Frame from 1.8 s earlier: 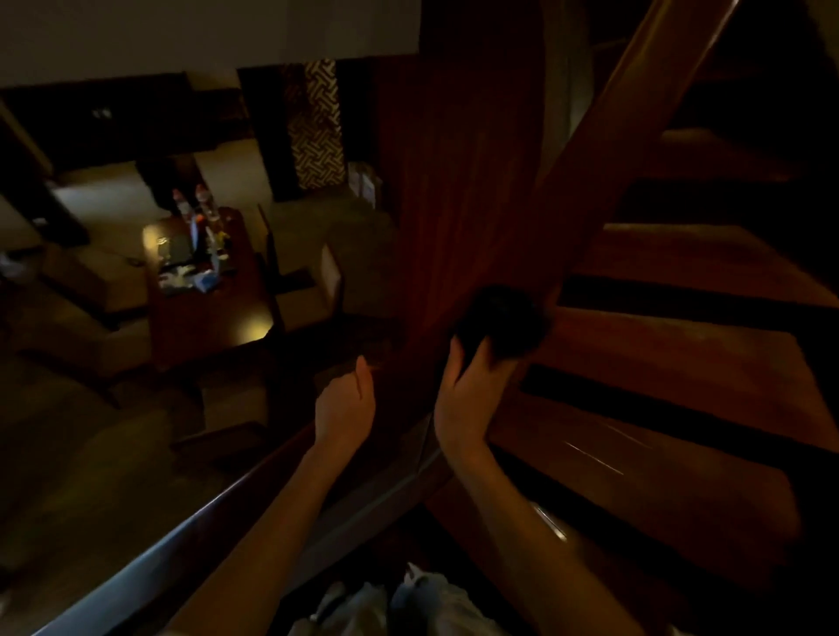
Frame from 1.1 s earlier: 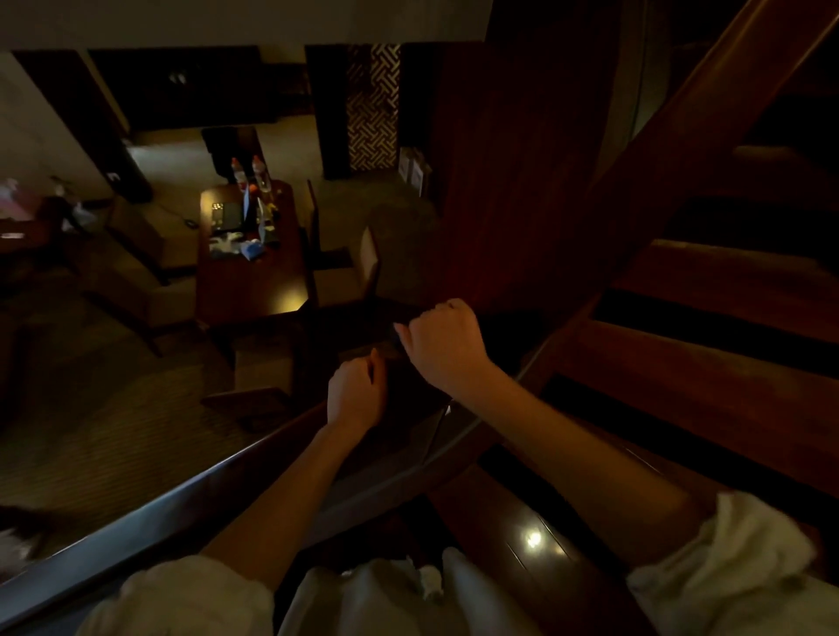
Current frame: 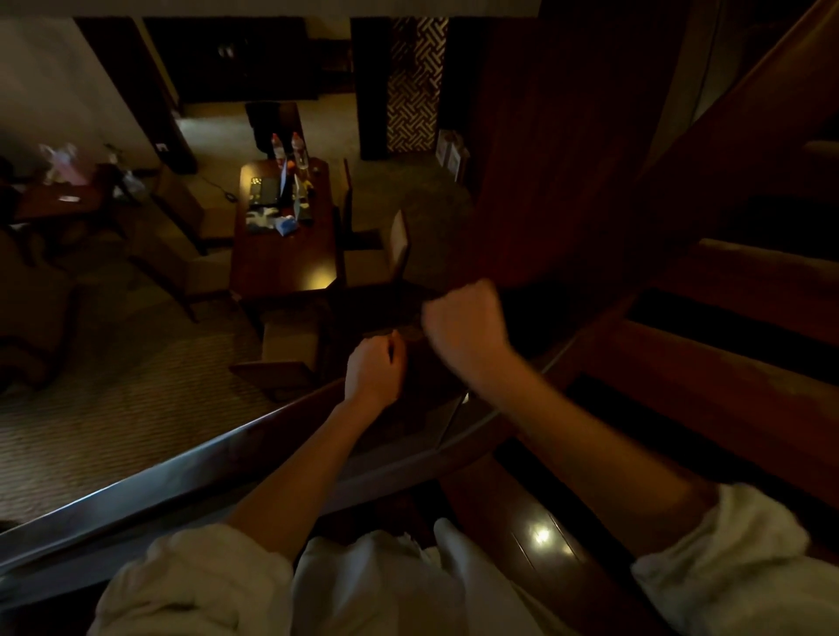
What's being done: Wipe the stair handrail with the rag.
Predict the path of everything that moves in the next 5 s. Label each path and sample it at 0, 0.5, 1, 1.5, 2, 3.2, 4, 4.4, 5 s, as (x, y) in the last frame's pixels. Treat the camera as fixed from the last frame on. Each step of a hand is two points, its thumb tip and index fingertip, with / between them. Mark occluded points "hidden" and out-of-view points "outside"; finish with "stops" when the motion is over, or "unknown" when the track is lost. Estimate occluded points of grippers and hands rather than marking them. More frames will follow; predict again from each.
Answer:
dark rag: (527, 315) (604, 291) (686, 250) (739, 231) (604, 221) (702, 198) (728, 107) (618, 273) (628, 288)
left hand: (396, 333)/(401, 363) (397, 335)/(406, 359) (397, 334)/(408, 353) (409, 322)/(419, 340) (534, 238)/(535, 283) (533, 245)/(536, 290) (486, 275)/(469, 298) (475, 294)/(474, 300) (474, 292)/(479, 311)
right hand: (434, 302)/(441, 317) (493, 248)/(509, 270) (600, 191)/(605, 205) (635, 182)/(633, 174) (631, 216)/(656, 182) (684, 227)/(775, 172) (736, 126)/(781, 73) (514, 234)/(525, 252) (512, 261)/(529, 291)

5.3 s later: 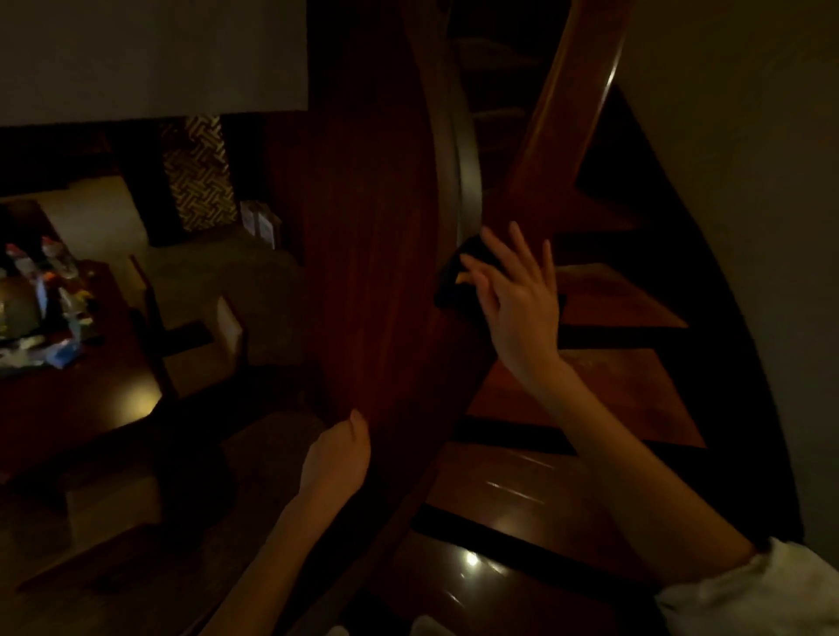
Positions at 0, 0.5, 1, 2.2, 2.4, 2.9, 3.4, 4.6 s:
dark rag: (464, 275) (495, 270) (510, 254) (517, 123) (590, 120) (598, 98) (605, 116) (578, 166)
left hand: (350, 420)/(362, 422) (451, 259)/(461, 270) (437, 271)/(426, 270) (422, 287)/(438, 318) (421, 286)/(436, 317) (424, 290)/(441, 313) (423, 293)/(444, 316) (514, 102)/(528, 165)
right hand: (474, 272)/(465, 260) (520, 268)/(555, 252) (539, 249)/(546, 243) (536, 100)/(524, 83) (503, 109)/(512, 128) (509, 88)/(534, 119) (508, 108)/(512, 132) (581, 125)/(539, 157)

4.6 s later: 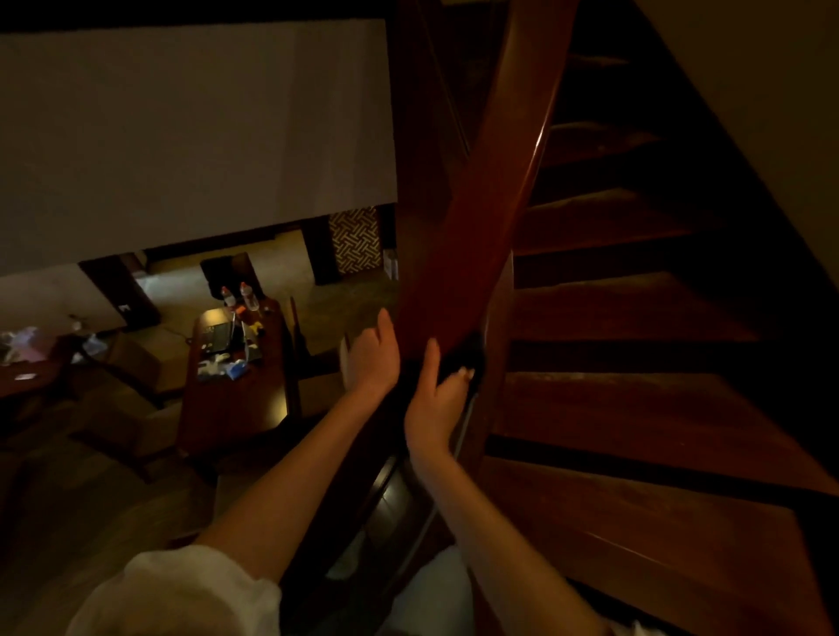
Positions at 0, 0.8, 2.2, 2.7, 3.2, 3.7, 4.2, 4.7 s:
dark rag: (459, 365) (506, 263) (530, 138) (473, 250) (488, 203) (545, 91) (578, 80) (516, 122)
left hand: (385, 306)/(407, 358) (373, 322)/(393, 349) (373, 334)/(396, 355) (373, 342)/(395, 356) (374, 336)/(397, 354) (374, 339)/(398, 357) (425, 226)/(448, 257) (465, 136)/(486, 154)
right hand: (430, 341)/(440, 341) (467, 248)/(528, 235) (424, 176)/(463, 188) (392, 305)/(416, 308) (404, 262)/(430, 271) (449, 126)/(477, 140) (468, 80)/(476, 97) (509, 143)/(559, 91)

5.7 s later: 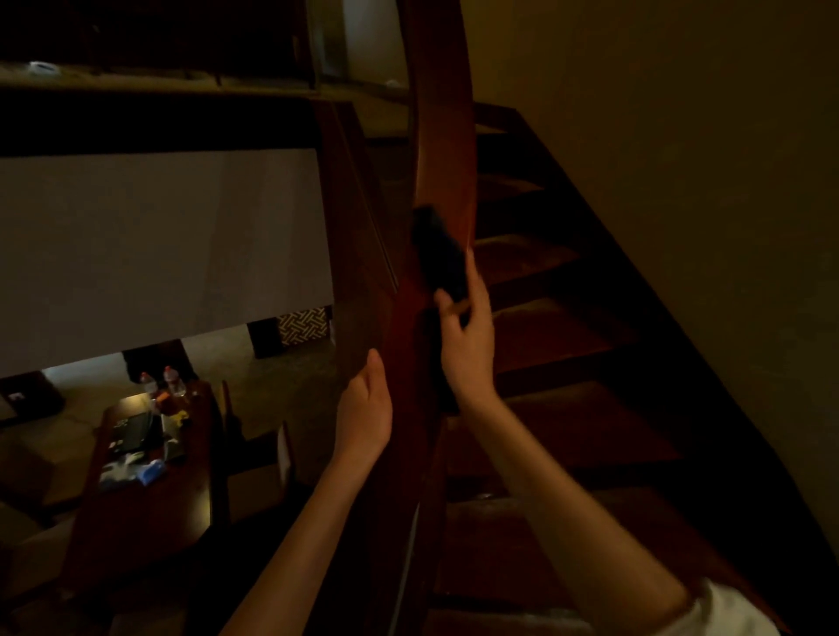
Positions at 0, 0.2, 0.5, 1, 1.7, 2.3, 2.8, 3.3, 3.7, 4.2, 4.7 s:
dark rag: (442, 260) (431, 284) (447, 200) (418, 166) (402, 325) (417, 307) (439, 236) (425, 108) (456, 161) (482, 184) (466, 150)
left hand: (370, 347)/(401, 370) (372, 347)/(397, 388) (374, 349)/(398, 398) (370, 358)/(390, 401) (356, 397)/(363, 417) (349, 406)/(382, 410) (344, 397)/(374, 396) (388, 266)/(406, 308) (384, 234)/(383, 259) (382, 237)/(388, 263) (382, 238)/(400, 260)
right hand: (443, 289)/(471, 250) (447, 277)/(473, 240) (469, 204)/(484, 184) (436, 166)/(439, 125) (364, 374)/(359, 375) (355, 367)/(361, 371) (386, 292)/(370, 293) (432, 102)/(420, 96) (456, 168)/(470, 133) (464, 198)/(470, 197) (458, 132)/(452, 170)

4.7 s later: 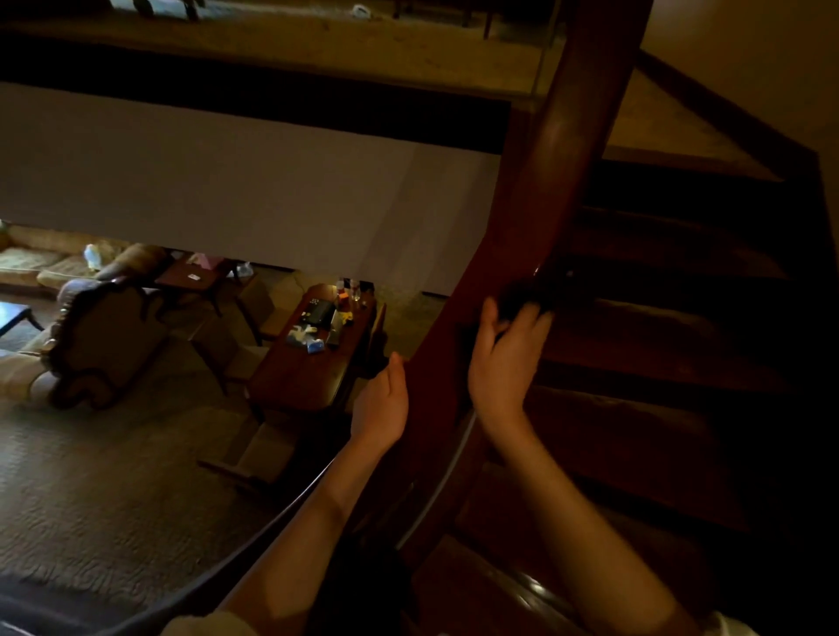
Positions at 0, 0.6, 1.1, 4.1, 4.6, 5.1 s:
dark rag: (514, 304) (557, 241) (495, 318) hidden (554, 155) (610, 105)
left hand: (392, 352)/(417, 368) (395, 357)/(410, 394) (389, 360)/(404, 379) (465, 226)/(451, 245) (460, 243)/(456, 251) (462, 230)/(453, 252)
right hand: (492, 295)/(505, 308) (462, 238)/(466, 223) (394, 326)/(408, 339) unknown

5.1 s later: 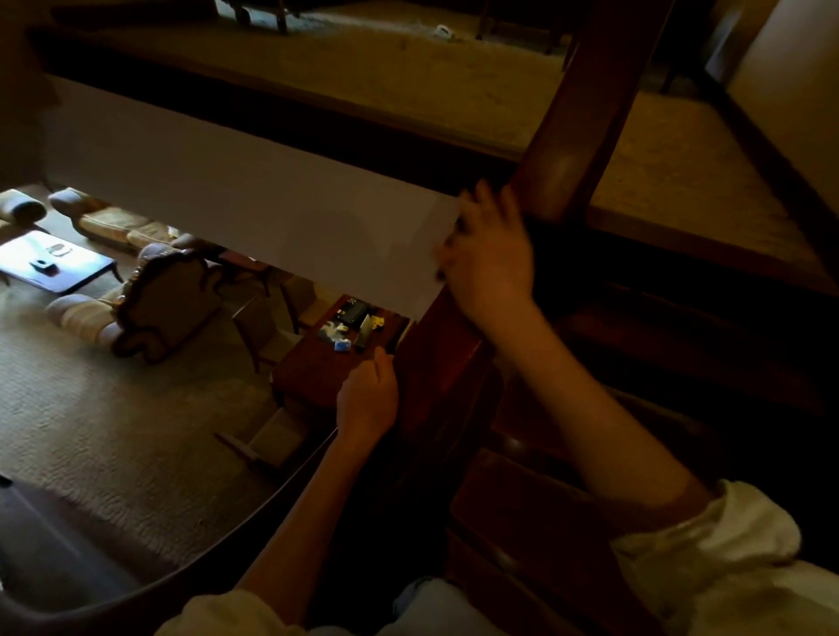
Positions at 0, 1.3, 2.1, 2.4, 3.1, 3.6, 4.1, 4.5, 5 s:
dark rag: (544, 260) (547, 210) (538, 184) (618, 89) (614, 46) (576, 143) (553, 155) (600, 24) (656, 43)
left hand: (378, 352)/(377, 363) (375, 357)/(391, 366) (445, 270)/(463, 274) (440, 278)/(461, 281) (441, 279)/(476, 283) (443, 275)/(481, 279) (446, 273)/(481, 281) (477, 225)/(469, 224) (493, 214)/(478, 202)
right hand: (446, 250)/(452, 219) (460, 247)/(444, 237) (482, 227)/(471, 220) (537, 108)/(508, 96) (628, 33)/(606, 24) (582, 138)/(596, 99) (548, 190)/(571, 144) (615, 26)/outside (574, 46)/(565, 54)

